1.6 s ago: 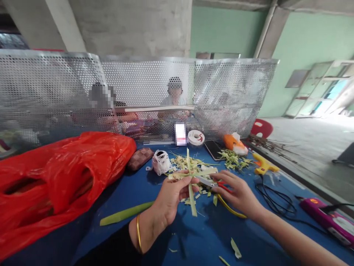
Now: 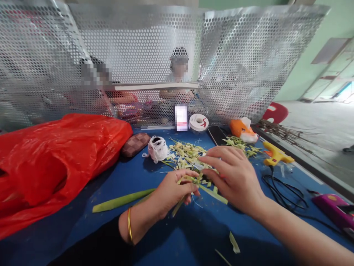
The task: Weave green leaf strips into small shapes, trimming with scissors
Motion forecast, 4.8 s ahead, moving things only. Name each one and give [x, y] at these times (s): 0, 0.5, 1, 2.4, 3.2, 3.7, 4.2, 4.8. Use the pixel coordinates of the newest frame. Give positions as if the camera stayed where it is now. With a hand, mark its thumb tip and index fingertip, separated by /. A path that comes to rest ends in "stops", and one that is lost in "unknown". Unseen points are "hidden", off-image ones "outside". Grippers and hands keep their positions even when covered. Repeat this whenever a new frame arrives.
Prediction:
woven green leaf strip piece: [198, 181] [200, 189] [202, 195] [189, 168] [186, 170] [197, 190] [187, 178] [187, 174]
left hand: [202, 185]/[200, 177] [210, 198]/[205, 203] [210, 198]/[209, 206] [194, 170]/[192, 163] [185, 166]/[192, 163] [203, 199]/[205, 205] [198, 174]/[200, 179] [195, 175]/[199, 169]
right hand: [204, 168]/[197, 164] [198, 191]/[201, 195] [193, 182]/[199, 191] [187, 181]/[188, 189] [189, 181]/[196, 193] [198, 176]/[200, 167] [200, 202]/[186, 193] [195, 190]/[185, 185]

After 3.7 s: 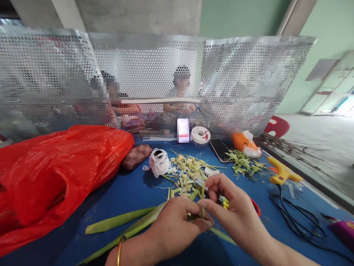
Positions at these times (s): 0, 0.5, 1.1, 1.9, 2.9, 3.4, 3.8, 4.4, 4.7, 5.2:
woven green leaf strip piece: [201, 212] [191, 197] [191, 193] [192, 191] [199, 191] [193, 190] [193, 193] [196, 194] [193, 191] [190, 191]
left hand: [208, 224]/[211, 232] [202, 194]/[204, 199] [199, 195]/[203, 188] [202, 193]/[204, 189] [199, 188]/[201, 185] [198, 189]/[196, 182] [199, 190]/[196, 185] [203, 193]/[203, 189] [201, 193]/[201, 186] [193, 191]/[194, 186]
right hand: [202, 196]/[204, 186] [205, 229]/[190, 216] [199, 212]/[188, 206] [196, 222]/[185, 212] [200, 196]/[205, 202] [200, 194]/[203, 194] [199, 197]/[196, 197] [204, 192]/[204, 199] [204, 190]/[199, 192] [205, 204]/[195, 199]

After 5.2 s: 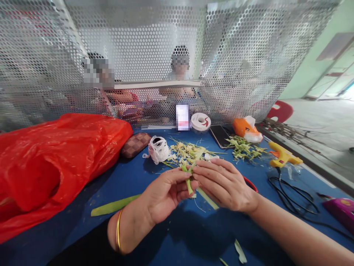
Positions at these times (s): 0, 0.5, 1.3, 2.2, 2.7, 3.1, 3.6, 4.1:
woven green leaf strip piece: [189, 176] [191, 183] [193, 182] [196, 176] [193, 172] [191, 171] [191, 170] [197, 177]
left hand: [192, 176]/[193, 171] [195, 182]/[196, 177] [202, 181]/[201, 178] [205, 185]/[208, 179] [200, 179]/[202, 170] [199, 176]/[200, 169] [197, 174]/[197, 166] [201, 177]/[198, 174]
right hand: [204, 187]/[194, 183] [202, 191]/[195, 188] [202, 184]/[197, 186] [202, 176]/[204, 177] [201, 177]/[200, 174] [207, 181]/[199, 177] [203, 183]/[199, 179] [205, 169]/[207, 175]

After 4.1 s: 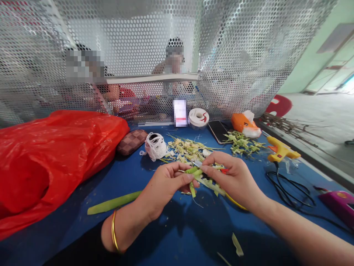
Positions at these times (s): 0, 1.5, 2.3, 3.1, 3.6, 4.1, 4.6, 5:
woven green leaf strip piece: [194, 174] [191, 177] [191, 178] [188, 167] [192, 169] stops
left hand: [197, 174]/[195, 171] [198, 176]/[194, 172] [198, 175]/[197, 177] [187, 163]/[183, 164] [194, 168]/[191, 167] [194, 169]/[193, 167] stops
right hand: [202, 166]/[204, 172] [199, 173]/[192, 170] [199, 173]/[197, 180] [210, 172]/[198, 176] [200, 165]/[201, 175] [198, 169]/[200, 175] [198, 170]/[201, 178] [198, 170]/[202, 178]

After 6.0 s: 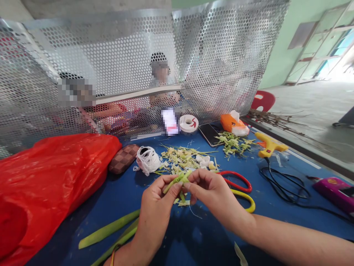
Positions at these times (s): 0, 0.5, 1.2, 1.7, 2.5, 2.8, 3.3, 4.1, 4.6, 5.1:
woven green leaf strip piece: [183, 180] [184, 180] [185, 183] [185, 185] [185, 187] [179, 181] [183, 185] [184, 188] [181, 184] [185, 185]
left hand: [183, 182]/[183, 179] [184, 183]/[184, 179] [187, 187]/[187, 183] [187, 189]/[189, 185] [187, 191]/[190, 185] [182, 184]/[183, 178] [185, 189]/[187, 182] [190, 194]/[188, 190] [186, 189]/[183, 181] [188, 191]/[191, 182]
right hand: [184, 184]/[188, 187] [187, 184]/[189, 191] [185, 186]/[188, 193] [184, 184]/[191, 194] [184, 185]/[190, 192] [182, 184]/[188, 182] [183, 188]/[190, 193] [182, 188]/[189, 192] [183, 187]/[187, 185] [184, 184]/[191, 184]

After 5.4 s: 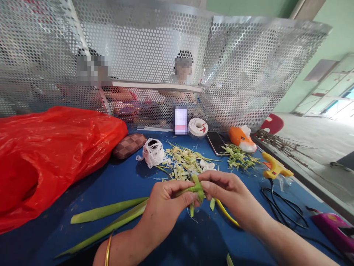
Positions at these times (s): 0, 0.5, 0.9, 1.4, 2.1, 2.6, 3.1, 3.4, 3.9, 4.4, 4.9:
woven green leaf strip piece: [197, 188] [205, 202] [204, 203] [207, 216] [196, 229] [197, 239] [179, 214] [185, 215] [181, 215] [181, 209] [186, 213]
left hand: [198, 193]/[205, 191] [206, 211]/[207, 220] [212, 208]/[208, 209] [223, 228]/[220, 235] [215, 243]/[210, 239] [213, 259]/outside [192, 223]/[192, 218] [198, 232]/[199, 224] [189, 220]/[188, 218] [188, 216]/[188, 211] [190, 220]/[190, 225]
right hand: [198, 185]/[196, 187] [202, 179]/[206, 187] [203, 179]/[206, 188] [197, 193]/[199, 201] [197, 205]/[197, 215] [194, 206]/[196, 217] [176, 250]/[179, 256] [182, 238]/[182, 254] [179, 260]/outside [199, 215]/[200, 215] [189, 225]/[197, 247]

